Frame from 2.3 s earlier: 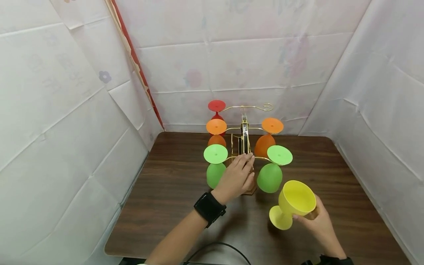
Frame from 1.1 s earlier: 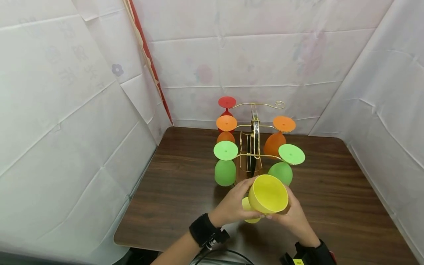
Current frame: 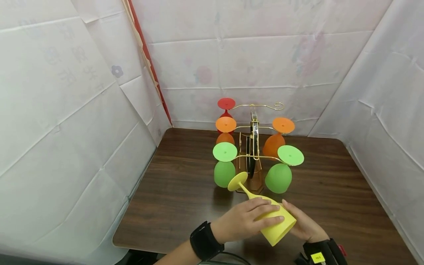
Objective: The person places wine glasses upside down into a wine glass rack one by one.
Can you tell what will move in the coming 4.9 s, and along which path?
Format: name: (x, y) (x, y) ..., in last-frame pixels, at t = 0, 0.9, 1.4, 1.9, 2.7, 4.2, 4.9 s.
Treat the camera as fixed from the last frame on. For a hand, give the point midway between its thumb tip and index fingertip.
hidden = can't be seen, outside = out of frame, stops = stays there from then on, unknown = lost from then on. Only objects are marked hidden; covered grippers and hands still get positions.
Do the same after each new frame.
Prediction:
yellow plastic wine glass: (268, 214) (274, 212) (273, 198) (275, 196) (278, 197) (335, 185) (334, 150)
left hand: (269, 220) (268, 241) (255, 202) (259, 203) (263, 203) (260, 166) (260, 164)

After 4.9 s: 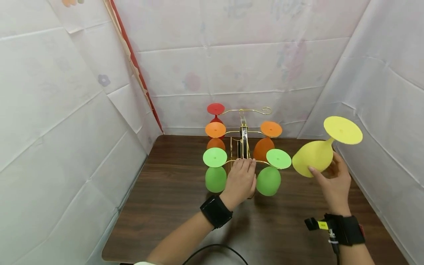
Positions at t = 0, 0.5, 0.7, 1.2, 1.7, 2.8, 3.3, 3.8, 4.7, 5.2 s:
yellow plastic wine glass: (319, 151) (303, 132) (298, 130) (291, 126) (284, 123) (279, 119) (276, 119) (270, 119) (264, 121) (267, 120)
right hand: (316, 160) (301, 138) (297, 135) (288, 129) (282, 128) (279, 125) (278, 126) (272, 128) (267, 129) (269, 130)

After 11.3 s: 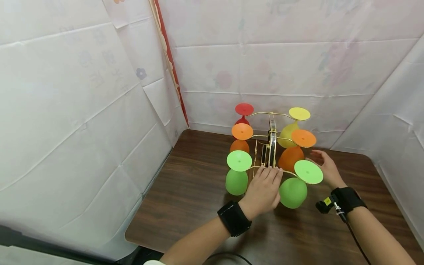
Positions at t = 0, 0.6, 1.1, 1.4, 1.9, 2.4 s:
left hand: (276, 180) (275, 180) (275, 180) (275, 180) (275, 181) (265, 200)
right hand: (306, 155) (311, 168) (317, 183) (315, 190) (303, 202) (287, 206)

